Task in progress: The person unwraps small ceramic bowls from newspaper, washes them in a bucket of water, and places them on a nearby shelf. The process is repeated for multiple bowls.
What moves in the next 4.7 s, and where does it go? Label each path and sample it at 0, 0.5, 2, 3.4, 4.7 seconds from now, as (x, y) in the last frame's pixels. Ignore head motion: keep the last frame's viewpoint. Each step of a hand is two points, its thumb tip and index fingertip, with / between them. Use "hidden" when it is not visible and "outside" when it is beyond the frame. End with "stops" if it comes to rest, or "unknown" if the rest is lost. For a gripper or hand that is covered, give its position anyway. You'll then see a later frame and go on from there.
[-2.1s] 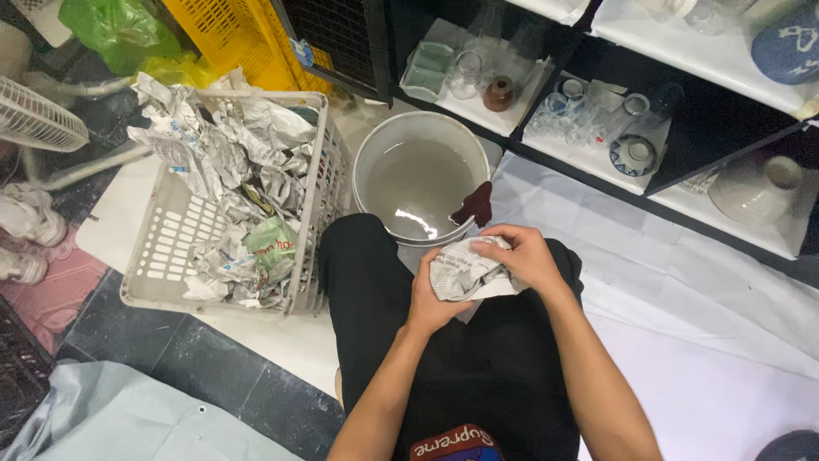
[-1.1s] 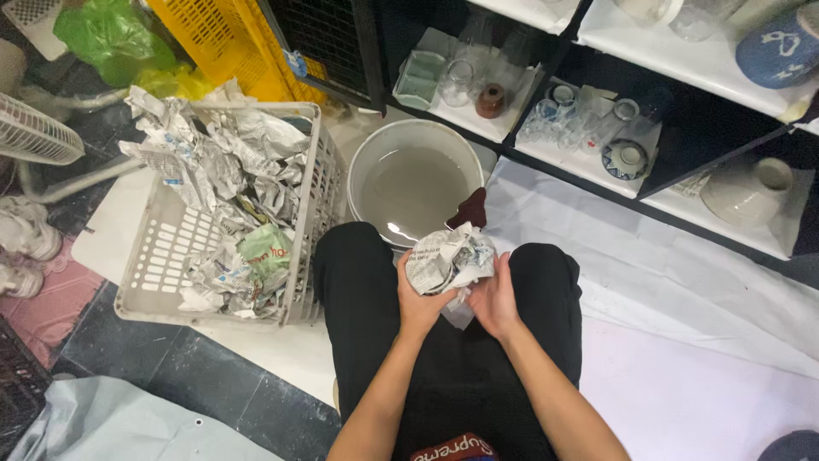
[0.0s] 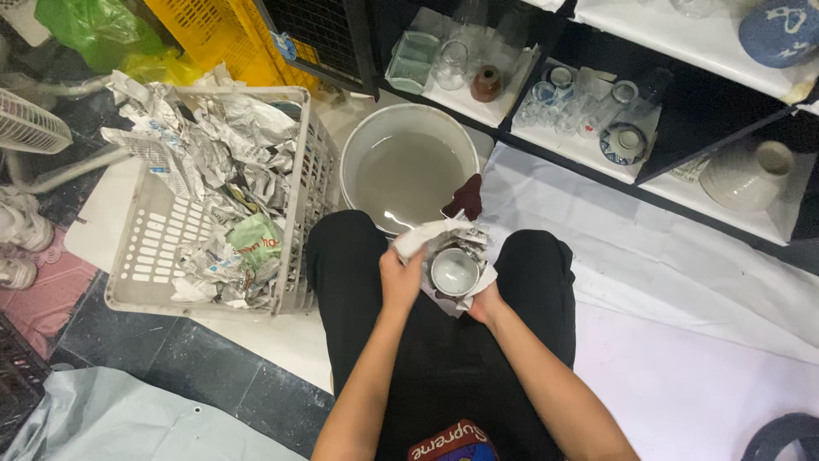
small striped ceramic bowl: (454, 273) (451, 286) (270, 286) (311, 200) (407, 194)
newspaper wrapping sheet: (442, 246) (441, 247) (265, 222) (232, 242) (232, 242)
left hand: (424, 244)/(422, 234) (424, 249)/(413, 224) (307, 302)/(257, 260) (342, 216)/(294, 181) (425, 222)/(413, 236)
right hand: (475, 257)/(451, 256) (470, 257)/(443, 264) (285, 225)/(292, 204) (337, 156)/(324, 158) (402, 213)/(409, 204)

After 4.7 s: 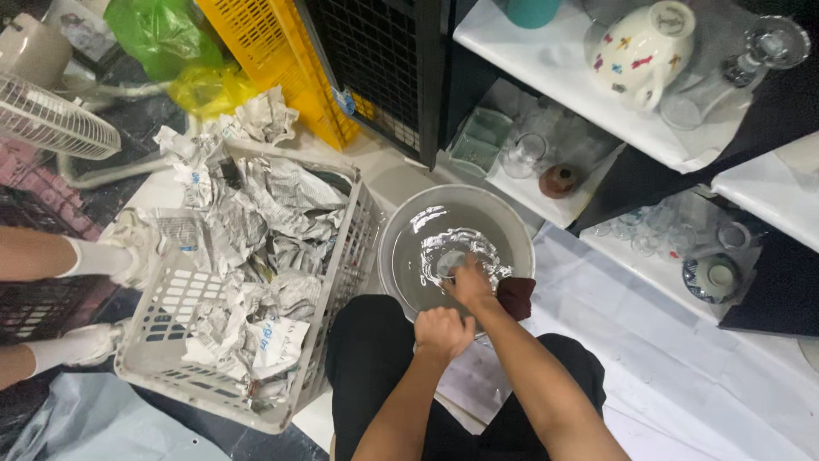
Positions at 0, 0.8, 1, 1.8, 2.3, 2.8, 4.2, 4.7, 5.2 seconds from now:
small striped ceramic bowl: (450, 265) (462, 262) (465, 272) (461, 273) (464, 281) (457, 284) stops
left hand: (469, 317)/(453, 325) (464, 312)/(454, 318) (464, 312)/(453, 313) (438, 262)/(457, 268) (451, 260)/(454, 265) (446, 287)/(450, 279) (444, 294)/(447, 273) (448, 291)/(454, 278) (449, 284)/(454, 279)
right hand: (442, 287)/(451, 275) (450, 286)/(454, 280) (457, 299)/(463, 297) (453, 306)/(465, 300) (454, 312)/(459, 299) (458, 315)/(462, 298) (455, 313)/(469, 303) (458, 315)/(469, 304) (454, 317)/(466, 275)

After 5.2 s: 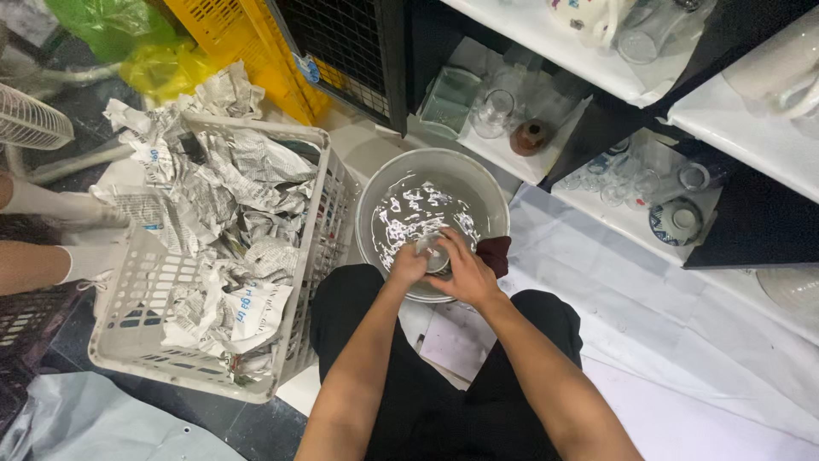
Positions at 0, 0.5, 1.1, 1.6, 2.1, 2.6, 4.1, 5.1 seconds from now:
left hand: (425, 253)/(430, 248) (429, 260)/(423, 248) (437, 256)/(441, 247) (447, 245)/(439, 230) (428, 233)/(438, 237) (417, 234)/(431, 236) (426, 235)/(435, 236) (441, 237)/(445, 244)
right hand: (429, 283)/(438, 241) (431, 286)/(439, 235) (423, 273)/(444, 230) (454, 246)/(455, 227) (446, 258)/(454, 233) (431, 267)/(449, 233) (438, 259)/(447, 235) (452, 246)/(451, 228)

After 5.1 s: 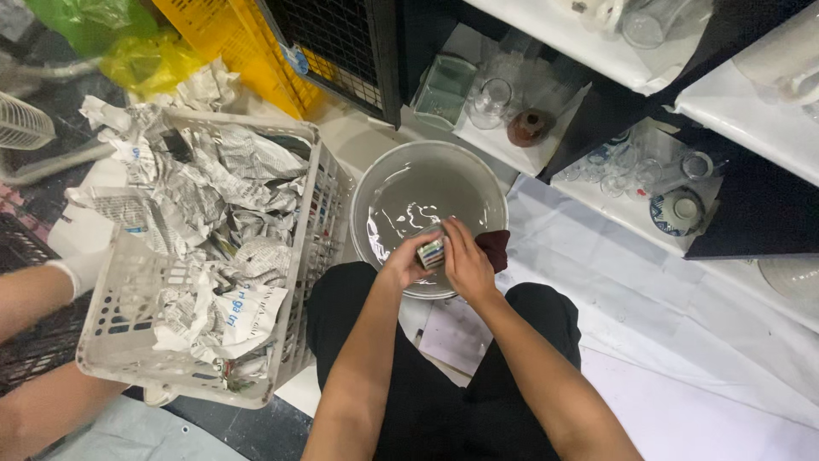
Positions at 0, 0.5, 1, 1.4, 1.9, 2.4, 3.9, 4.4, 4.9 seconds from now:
small striped ceramic bowl: (433, 251) (437, 254) (437, 257) (436, 253) (425, 239) (417, 232) (412, 244) (417, 244) (423, 252)
left hand: (435, 231)/(439, 238) (447, 244)/(436, 249) (453, 252)/(424, 241) (446, 254)/(425, 242) (442, 251)/(424, 228) (425, 225)/(391, 224) (431, 247)/(395, 220) (414, 246)/(400, 226) (433, 258)/(404, 236)
right hand: (446, 241)/(445, 221) (449, 245)/(445, 229) (451, 249)/(443, 234) (450, 248)/(445, 239) (449, 249)/(444, 243) (450, 251)/(447, 242) (424, 247)/(434, 252) (428, 228)/(408, 237) (448, 236)/(427, 232)

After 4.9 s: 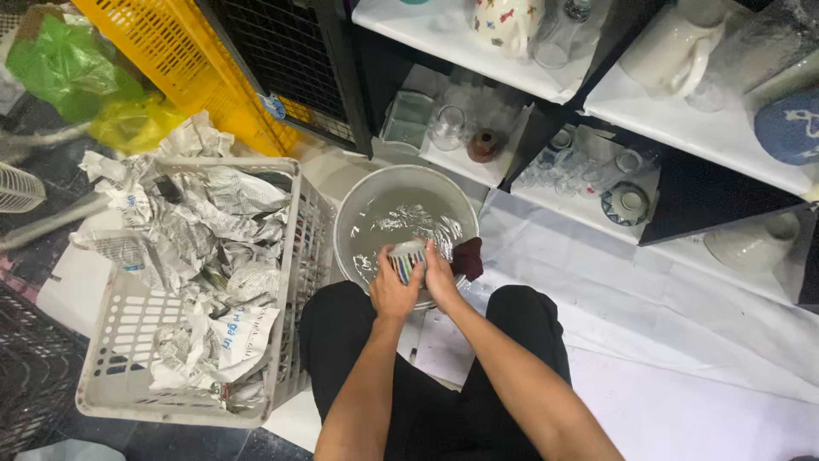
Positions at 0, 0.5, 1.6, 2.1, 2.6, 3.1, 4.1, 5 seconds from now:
small striped ceramic bowl: (408, 261) (420, 257) (422, 220) (426, 107) outside outside outside outside
left hand: (418, 265)/(390, 247) (396, 260)/(398, 249) (397, 261)/(383, 243) (403, 260)/(388, 243) (406, 258)/(401, 256) (409, 263)/(405, 261) (407, 252)/(402, 251) (317, 250)/(310, 228)
right hand: (431, 244)/(411, 243) (410, 262)/(419, 238) (419, 242)/(425, 202) (408, 139)/(456, 74) (408, 29)/outside (403, 20)/outside (412, 171)/(434, 138) (345, 226)/(344, 206)

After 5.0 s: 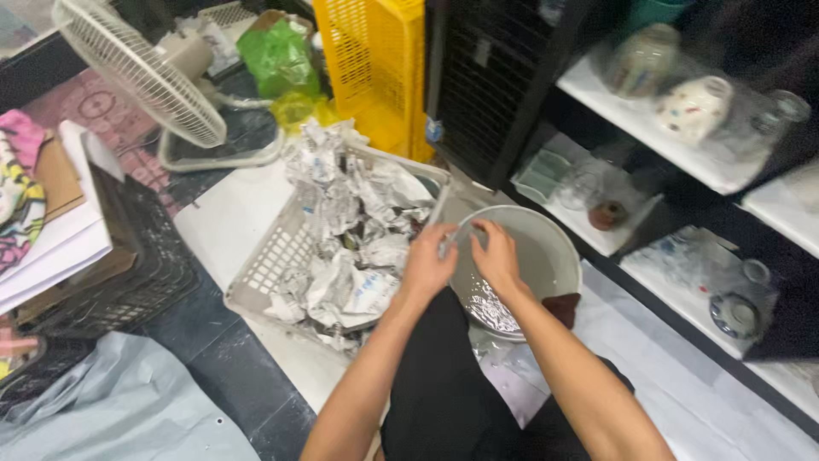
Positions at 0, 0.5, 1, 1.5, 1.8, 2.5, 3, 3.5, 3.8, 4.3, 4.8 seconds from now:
newspaper wrapping sheet: (346, 289) (346, 289) (346, 289) (360, 309) (343, 289) stops
newspaper-wrapped bowl: hidden hidden hidden (349, 183) (349, 183) (353, 184) (350, 159) (479, 237) (534, 298) (517, 337) (514, 341)
bunch of crumpled newspaper: (343, 192) (344, 200) (359, 203) (365, 231) (366, 208) stops
left hand: (453, 246)/(453, 226) (349, 228)/(301, 218) (340, 260)/(342, 249) (386, 241)/(384, 241) (363, 210)/(365, 207) (358, 202)/(348, 184) (344, 165)/(340, 168) (450, 235)/(464, 234) (507, 298)/(517, 300) (492, 317)/(511, 316) (500, 325)/(505, 310)
right hand: (471, 237)/(475, 221) (381, 240)/(408, 188) (381, 263)/(373, 246) (378, 268)/(390, 268) (379, 266)/(372, 235) (372, 259)/(372, 236) (371, 250)/(377, 225) (516, 243)/(486, 234) (541, 311)/(533, 300) (522, 361)/(511, 339) (517, 351)/(526, 324)

